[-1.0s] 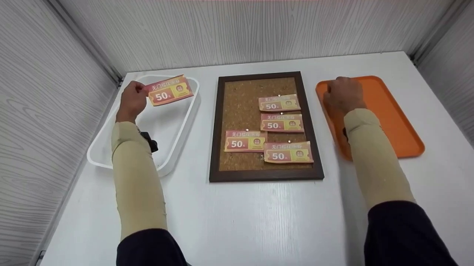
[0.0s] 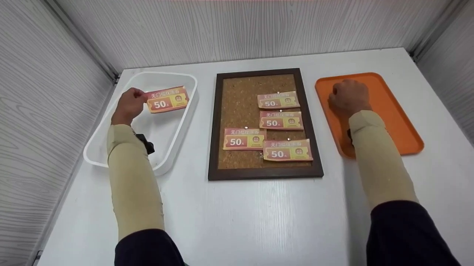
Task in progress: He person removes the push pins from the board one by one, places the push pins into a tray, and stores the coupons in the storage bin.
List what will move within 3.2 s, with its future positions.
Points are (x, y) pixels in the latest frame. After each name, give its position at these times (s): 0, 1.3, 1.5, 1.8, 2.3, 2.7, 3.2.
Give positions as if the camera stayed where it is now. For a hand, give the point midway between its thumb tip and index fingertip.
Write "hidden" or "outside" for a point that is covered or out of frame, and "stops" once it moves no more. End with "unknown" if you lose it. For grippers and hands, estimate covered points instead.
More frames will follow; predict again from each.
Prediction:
pink and yellow coupon: (167, 100) (163, 116) stops
left hand: (143, 92) (140, 107) (139, 107) (140, 103) (143, 86) (150, 68) (164, 60)
right hand: (333, 92) (334, 92) (334, 92) (335, 93) (336, 90) (335, 79) (322, 74)

